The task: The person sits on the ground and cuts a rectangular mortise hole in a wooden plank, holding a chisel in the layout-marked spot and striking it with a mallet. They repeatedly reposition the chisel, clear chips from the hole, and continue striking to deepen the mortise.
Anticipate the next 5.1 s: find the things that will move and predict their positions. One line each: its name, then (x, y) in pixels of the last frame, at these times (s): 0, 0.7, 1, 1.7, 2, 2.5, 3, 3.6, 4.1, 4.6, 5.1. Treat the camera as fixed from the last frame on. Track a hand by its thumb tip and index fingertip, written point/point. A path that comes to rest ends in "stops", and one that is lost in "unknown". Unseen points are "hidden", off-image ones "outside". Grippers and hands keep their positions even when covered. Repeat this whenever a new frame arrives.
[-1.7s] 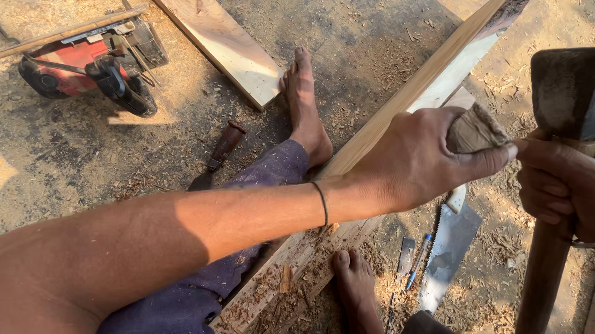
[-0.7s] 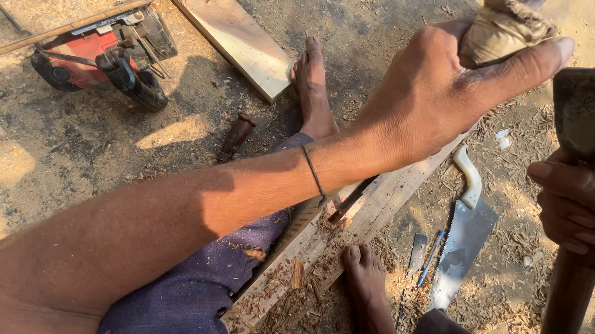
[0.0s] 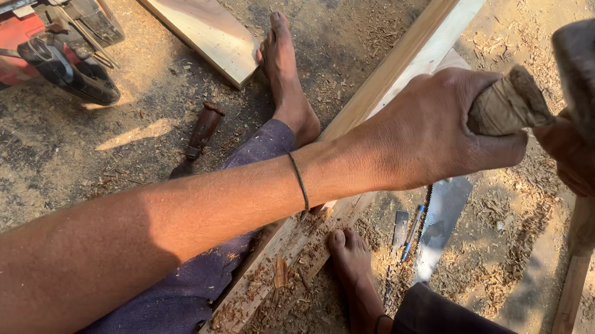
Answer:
wooden-handled mortise chisel: (502, 106) (477, 89) (493, 98) (492, 123) (471, 76) (484, 112) (462, 77) (486, 53) (465, 90) (501, 73) (490, 80)
metal-headed mallet with wooden handle: (581, 130) (565, 177) (553, 208) (554, 146) (552, 220) (536, 140) (544, 225) (540, 149) (560, 155) hidden hidden
left hand: (524, 155)/(502, 129) (491, 126)/(463, 125) (513, 135)/(484, 129) (500, 145)/(471, 140) (476, 120)/(442, 126) (505, 122)/(471, 130) (479, 117)/(438, 135) (541, 117)/(500, 97) (554, 131)/(506, 112) (527, 132)/(506, 74) (494, 150)/(495, 90)
right hand: (337, 234)/(338, 238) (336, 234)/(341, 232) (337, 233)/(342, 234) (336, 231)/(344, 229) (335, 233)/(344, 226) (335, 231)/(347, 227) (336, 230)/(348, 226) (335, 230)/(341, 231) (336, 224)/(348, 220) (338, 244)/(341, 230) (347, 228)/(356, 229)

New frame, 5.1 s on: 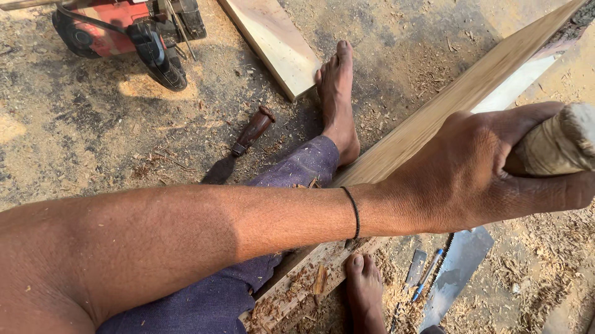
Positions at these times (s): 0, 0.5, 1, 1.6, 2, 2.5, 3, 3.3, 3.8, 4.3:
wooden-handled mortise chisel: (556, 143) (566, 169) (571, 150) (522, 118) (578, 170) (513, 109) (557, 152) (556, 149) (559, 123) (537, 177)
metal-headed mallet with wooden handle: hidden hidden hidden hidden (575, 307) (589, 324) (569, 293) (580, 298) outside (594, 302)
left hand: (555, 207)/(554, 152) outside/(570, 171) outside/(579, 148) (582, 168)/(538, 168) outside/(584, 162) (575, 160)/(519, 166) outside/(587, 141) outside/(560, 195) outside (553, 235)/(567, 197)
right hand: (357, 256)/(363, 259) (354, 258)/(354, 255) (359, 255)/(365, 251) (355, 254)/(361, 250) (352, 253)/(355, 251) (353, 254)/(360, 251) (354, 264)/(358, 255) (357, 265)/(361, 254) (360, 257)/(360, 255) (353, 261)/(357, 248)

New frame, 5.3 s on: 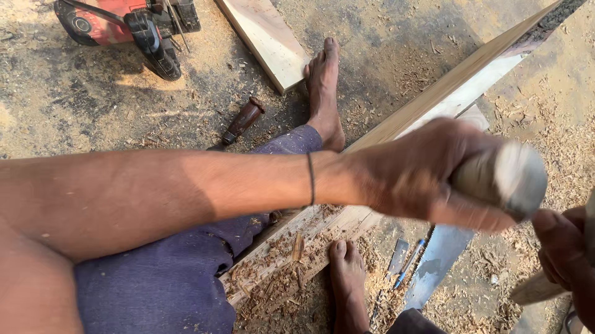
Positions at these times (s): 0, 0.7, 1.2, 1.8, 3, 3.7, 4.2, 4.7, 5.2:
wooden-handled mortise chisel: (496, 178) (517, 134) (508, 122) (486, 123) (474, 107) (489, 127) (496, 140) (475, 122) (519, 60)
metal-headed mallet with wooden handle: (553, 278) (481, 224) (478, 218) (483, 217) (480, 216) (486, 218) (503, 218) (488, 219) (482, 220)
left hand: (520, 211)/(499, 187) (536, 171)/(495, 160) (531, 162)/(493, 159) (505, 156)/(467, 148) (498, 130)/(471, 130) (510, 168)/(489, 134) (508, 167)/(479, 135) (502, 164)/(463, 139) (501, 102)/(570, 97)
right hand: (340, 242)/(354, 242) (504, 226)/(495, 240) (510, 210)/(498, 224) (509, 206)/(497, 225) (515, 202)/(505, 219) (506, 202)/(497, 222) (507, 200)/(499, 216) (510, 205)/(501, 226) (506, 206)/(498, 226)

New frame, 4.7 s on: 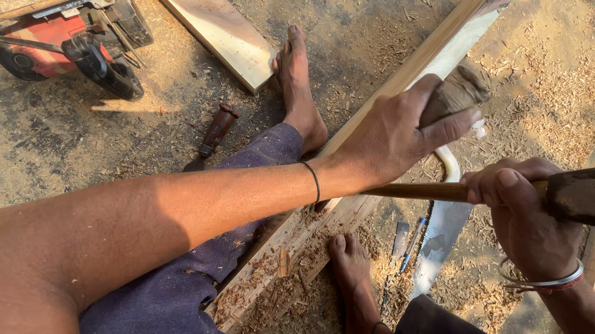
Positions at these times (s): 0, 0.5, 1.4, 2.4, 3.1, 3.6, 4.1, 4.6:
wooden-handled mortise chisel: (454, 96) (489, 23) (464, 91) (475, 39) (528, 72) (518, 77) (457, 148) (453, 147)
metal-headed mallet with wooden handle: (483, 193) (477, 195) (473, 191) (485, 199) (477, 199) (475, 198) (566, 243) hidden
left hand: (486, 139)/(445, 114) (478, 71)/(548, 60) (485, 122)/(450, 115) (482, 89)/(482, 40) (347, 203)/(351, 193) (362, 202)/(367, 197) (461, 205)/(490, 150) (443, 206)/(480, 150)
right hand: (504, 175)/(498, 199) (500, 177)/(494, 199) (504, 173)/(498, 198) (540, 183)/(526, 213) (515, 191)/(507, 209) (508, 205)/(502, 217) (356, 233)/(360, 222) (352, 234)/(354, 228)

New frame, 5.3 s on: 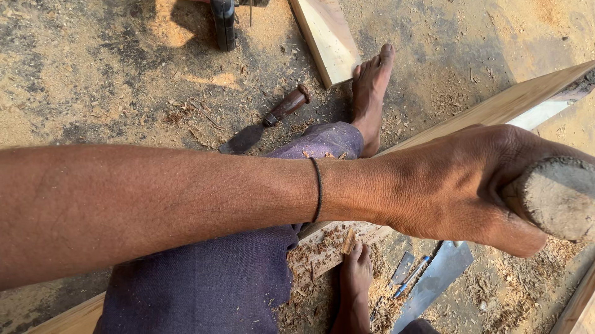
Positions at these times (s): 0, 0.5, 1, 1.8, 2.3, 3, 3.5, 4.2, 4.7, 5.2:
wooden-handled mortise chisel: (552, 197) (570, 192) (570, 178) (580, 173) (578, 175) (593, 197) (566, 160) (592, 157) (575, 228) outside
metal-headed mallet with wooden handle: hidden hidden (593, 175) hidden hidden hidden hidden hidden (590, 281) (581, 318)
left hand: (531, 244)/(568, 213) (561, 238)/(575, 222) (564, 224)/(563, 200) (560, 219)/(543, 199) (551, 217)/(544, 194) (584, 228)/(550, 198) (571, 209)/(574, 175) outside (555, 262)/(590, 222) outside/(577, 196)

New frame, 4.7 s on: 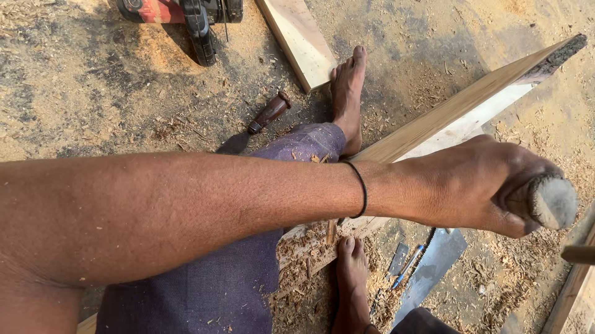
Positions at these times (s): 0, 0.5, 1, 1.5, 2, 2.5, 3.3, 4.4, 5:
wooden-handled mortise chisel: (544, 199) (553, 144) (554, 202) (550, 149) (530, 151) (523, 149) (511, 137) (484, 129) (544, 102)
metal-headed mallet with wooden handle: (580, 254) (576, 291) (557, 257) (525, 228) (490, 240) (490, 242) (487, 240) (494, 244) (486, 243)
left hand: (530, 233)/(557, 193) (560, 178)/(540, 169) (539, 223)/(547, 200) (561, 173)/(531, 164) (536, 197)/(534, 128) (525, 181)/(523, 167) (514, 164)/(490, 153) (519, 151)/(476, 147) (538, 144)/(559, 131)
right hand: (347, 243)/(344, 244) (355, 242)/(352, 242) (343, 250)/(341, 247) (554, 213)/(537, 217) (508, 235)/(495, 245) (511, 239)/(496, 246) (513, 238)/(501, 252) (509, 233)/(497, 244) (515, 237)/(501, 249)

